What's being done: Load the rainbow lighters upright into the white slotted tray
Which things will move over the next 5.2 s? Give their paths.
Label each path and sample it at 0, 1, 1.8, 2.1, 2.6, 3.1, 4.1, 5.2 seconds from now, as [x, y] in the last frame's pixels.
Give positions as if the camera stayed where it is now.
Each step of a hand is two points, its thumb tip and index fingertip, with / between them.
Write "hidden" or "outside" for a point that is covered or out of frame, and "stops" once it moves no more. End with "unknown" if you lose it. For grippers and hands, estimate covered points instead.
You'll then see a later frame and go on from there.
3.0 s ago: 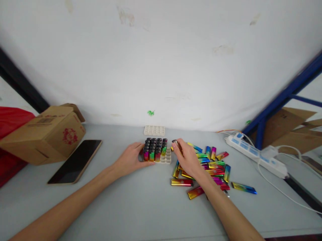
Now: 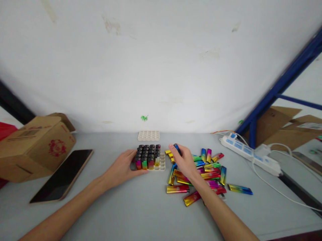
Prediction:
blue and gold lighter: [178, 149] [176, 148] [166, 165] [165, 165] [154, 166] stops
rainbow lighter with gold base: hidden hidden hidden hidden [174, 155] [176, 155] hidden [178, 146]
right hand: [169, 143]/[176, 156] [169, 146]/[170, 149] [154, 165]/[155, 164] [155, 168]/[155, 165] [176, 145]/[178, 152] [181, 154]/[179, 155] unknown

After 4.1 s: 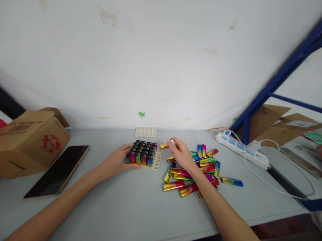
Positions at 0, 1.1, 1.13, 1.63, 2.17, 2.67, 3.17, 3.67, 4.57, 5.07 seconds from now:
rainbow lighter with gold base: hidden [174, 142] [173, 141] [161, 150] [159, 150] [159, 150] [159, 150] [159, 150] [159, 150] hidden
red and gold lighter: [165, 146] [165, 146] [165, 146] [167, 146] [168, 145] [175, 142] [178, 141] [176, 145] [167, 149] [161, 150]

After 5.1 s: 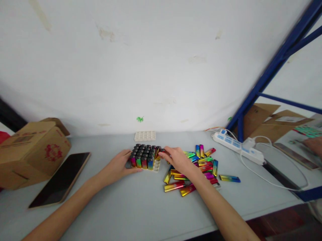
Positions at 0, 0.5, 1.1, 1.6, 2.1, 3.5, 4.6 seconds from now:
blue and gold lighter: [198, 151] [198, 151] [192, 146] [175, 144] [174, 148] [162, 157] [157, 158]
right hand: [158, 154]/[162, 157] [160, 149]/[168, 154] [192, 146]/[192, 144] [172, 135]/[173, 147] [171, 138]/[173, 152] [160, 157]/[163, 157] [171, 150]/[171, 153]

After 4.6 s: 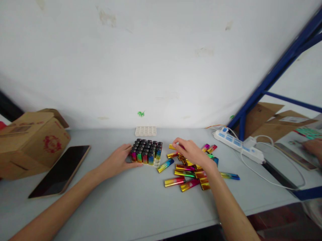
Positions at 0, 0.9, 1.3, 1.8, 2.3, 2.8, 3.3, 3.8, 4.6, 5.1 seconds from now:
magenta and gold lighter: [174, 147] [174, 142] [172, 146] [172, 146] [161, 153] [159, 156] stops
blue and gold lighter: [166, 165] [166, 165] [166, 165] [166, 165] [166, 165] [166, 165] [165, 165] [168, 149] [174, 140] [174, 139]
right hand: [172, 145]/[171, 149] [164, 138]/[172, 149] [164, 144]/[172, 153] [163, 143]/[168, 150] [157, 152]/[157, 152] [154, 161]/[154, 154] [167, 170]/[165, 164] [165, 150]/[165, 147] [175, 132]/[167, 135] [169, 135]/[167, 141]

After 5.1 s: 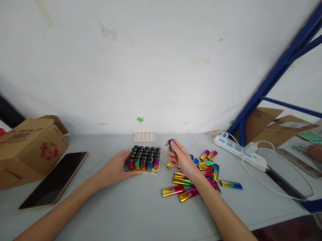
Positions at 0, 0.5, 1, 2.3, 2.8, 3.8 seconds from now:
blue and gold lighter: [171, 146] [171, 153] [171, 153] [161, 163] [157, 164] [157, 164]
right hand: [167, 141]/[166, 147] [163, 152]/[170, 159] [163, 151]/[170, 159] [154, 167]/[157, 166] [183, 148]/[183, 147] [176, 137]/[176, 142]

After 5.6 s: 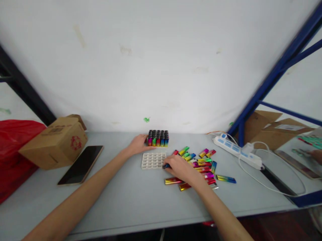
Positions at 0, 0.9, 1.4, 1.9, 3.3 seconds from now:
blue and gold lighter: [167, 165] [169, 141] [164, 148] [166, 150] [158, 151]
left hand: [156, 148]/[150, 142] [151, 167]/[150, 155] [152, 171]/[148, 160] stops
right hand: [166, 168]/[164, 168] [164, 138]/[167, 147] [163, 138]/[161, 152] [163, 141]/[166, 155] [154, 152]/[156, 150]

